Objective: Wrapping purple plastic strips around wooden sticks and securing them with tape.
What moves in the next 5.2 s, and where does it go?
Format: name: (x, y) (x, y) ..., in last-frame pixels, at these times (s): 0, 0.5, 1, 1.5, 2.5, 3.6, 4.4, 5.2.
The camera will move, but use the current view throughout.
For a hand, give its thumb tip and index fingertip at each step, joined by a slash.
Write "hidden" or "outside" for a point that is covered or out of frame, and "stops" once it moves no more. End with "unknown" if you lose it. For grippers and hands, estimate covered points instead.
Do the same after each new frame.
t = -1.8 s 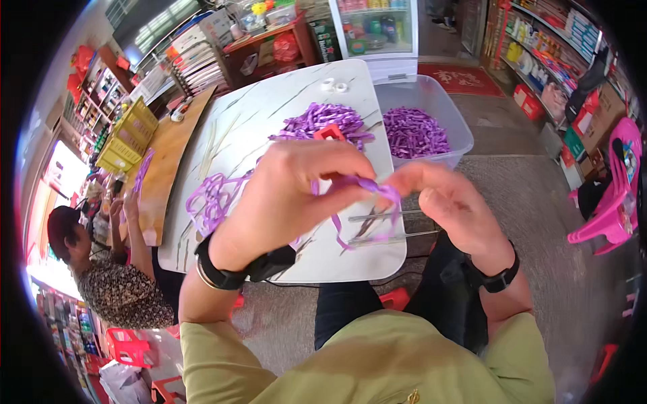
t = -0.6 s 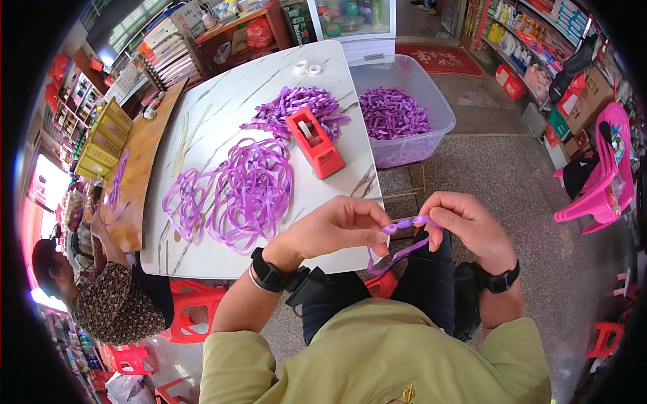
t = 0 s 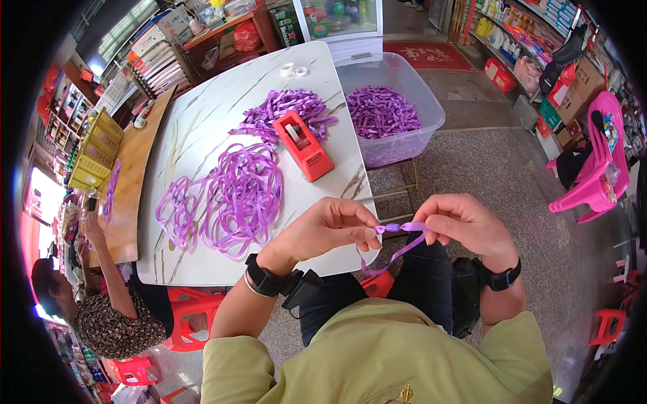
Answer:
purple plastic strip: (398, 228) (401, 230) (396, 211) (409, 203) (421, 219) (370, 197) (347, 230) (359, 222)
left hand: (371, 234)/(378, 233) (381, 234)/(392, 237) (399, 193)/(409, 196) (406, 176)/(414, 186) (393, 209)/(394, 232) (290, 161)/(298, 184) (293, 150)/(304, 158) (275, 211)/(277, 230)
right hand: (428, 220)/(417, 227) (423, 213)/(414, 213) (406, 212)/(396, 204) (404, 230)/(388, 236) (449, 213)/(443, 197) (419, 257)/(419, 251) (394, 322)/(384, 320) (425, 246)/(423, 234)

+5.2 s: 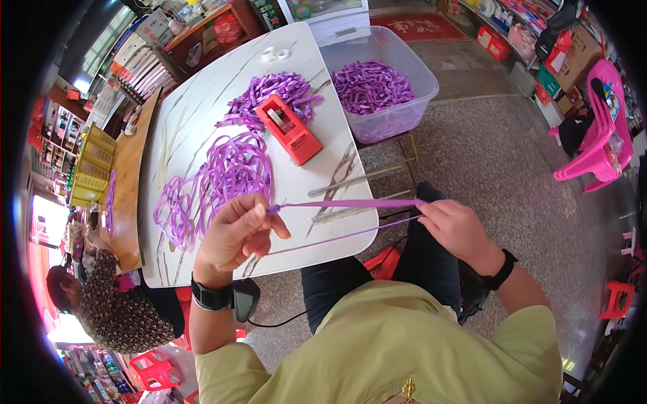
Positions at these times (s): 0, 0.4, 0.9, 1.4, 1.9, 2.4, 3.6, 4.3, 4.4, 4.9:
purple plastic strip: (349, 204) (356, 199) (373, 216) (387, 232) (405, 220) (413, 277) (391, 174) (388, 189) (389, 193) (395, 231)
left hand: (256, 203)/(261, 222) (280, 218)/(281, 235) (306, 228)/(305, 243) (331, 237)/(328, 255) (361, 253)/(357, 247) (417, 243)/(410, 252) (380, 165)/(378, 162) stops
right hand: (425, 224)/(421, 211) (414, 224)/(414, 183) (367, 241)/(374, 173) (358, 240)/(357, 230) (383, 226)/(389, 244) (436, 242)/(425, 250) (395, 180)/(388, 182) (390, 196)/(384, 198) (394, 211)/(387, 213) (413, 300)/(411, 297)

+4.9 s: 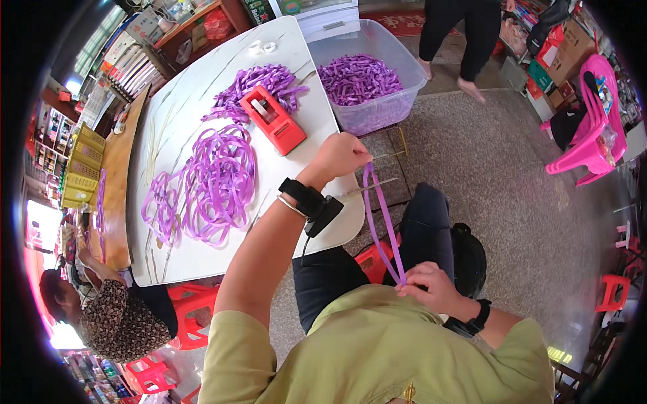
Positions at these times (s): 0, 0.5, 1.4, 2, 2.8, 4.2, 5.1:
purple plastic strip: (383, 222) (390, 232) (395, 238) (400, 245) (373, 109) (374, 182) (384, 187)
right hand: (404, 293)/(402, 290) (412, 312)/(413, 309) (419, 316)/(417, 316) (423, 325)/(421, 321) (380, 39)/(355, 48) (380, 205)/(376, 214) (409, 194)/(394, 202)

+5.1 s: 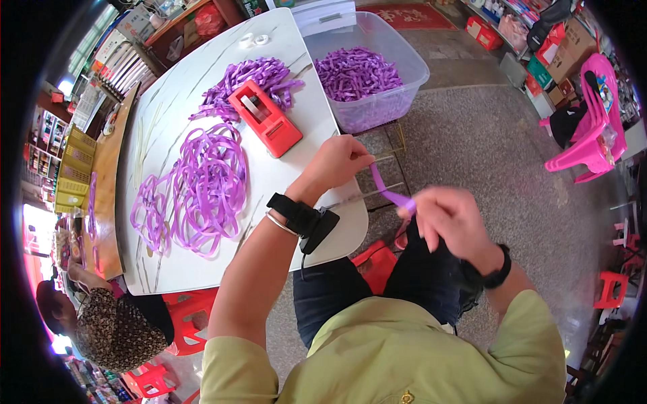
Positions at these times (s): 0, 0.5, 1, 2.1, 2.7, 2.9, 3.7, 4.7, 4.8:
purple plastic strip: (389, 192) (373, 159) (379, 174) (378, 179) (378, 175) (377, 176) (378, 179) (373, 171) (373, 171)
left hand: (369, 161)/(364, 161) (358, 139)/(357, 147) (369, 159)/(367, 157) (372, 164)/(364, 162) (367, 167)/(366, 174) (368, 198)/(379, 207) (349, 188)/(388, 195) (355, 188)/(382, 207) (355, 187)/(382, 207)
right hand: (420, 202)/(402, 212) (367, 120)/(360, 127) (371, 143)/(369, 152) (385, 198)/(384, 195) (384, 196)/(382, 197) (384, 195)/(381, 198) (367, 110)/(363, 121) (291, 142)/(296, 147) (292, 144)/(297, 149)

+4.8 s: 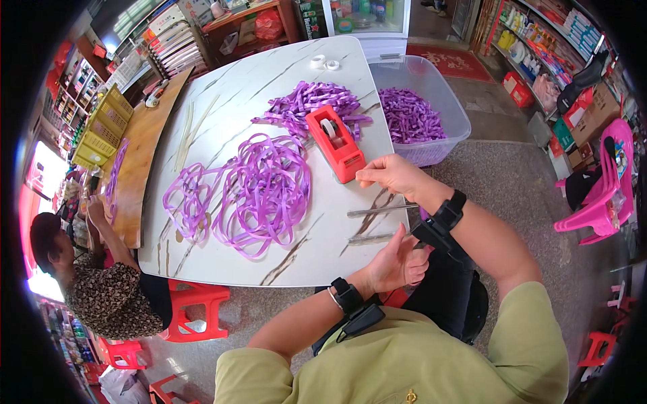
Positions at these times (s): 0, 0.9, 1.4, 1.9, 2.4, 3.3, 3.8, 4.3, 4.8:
left hand: (406, 224)/(425, 244) (401, 221)/(431, 237) stops
right hand: (359, 175)/(360, 181) (373, 173)/(384, 176) (430, 217)/(435, 217) (428, 219)/(433, 217) (424, 219)/(444, 209) (410, 221)/(398, 212) (412, 221)/(409, 223) (422, 214)/(418, 214) (439, 213)/(421, 226)

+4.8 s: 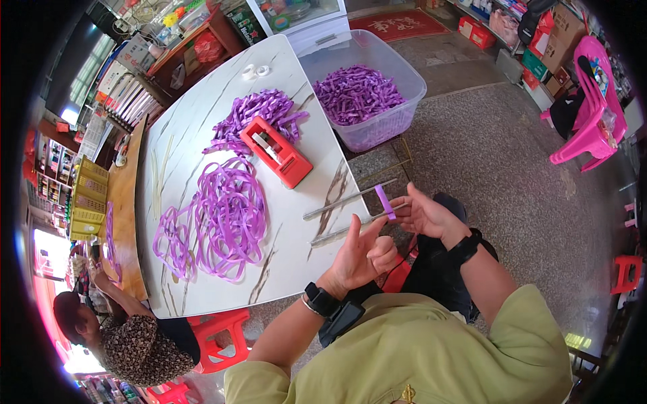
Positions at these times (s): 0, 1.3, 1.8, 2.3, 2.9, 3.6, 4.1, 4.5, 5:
left hand: (354, 215)/(395, 216) (355, 215)/(395, 216) (355, 215)/(397, 216) (356, 215)/(398, 215) (356, 214)/(396, 215) (355, 214)/(396, 215) (354, 216)/(397, 214) (353, 217)/(395, 217) (372, 236)/(357, 193)
right hand: (406, 187)/(390, 205) (401, 189)/(398, 194) (389, 197)/(386, 202) (377, 201)/(374, 208) (401, 180)/(397, 195) (387, 195)/(390, 201) (384, 194)/(379, 201) (381, 198)/(373, 205) (381, 191)/(372, 198)

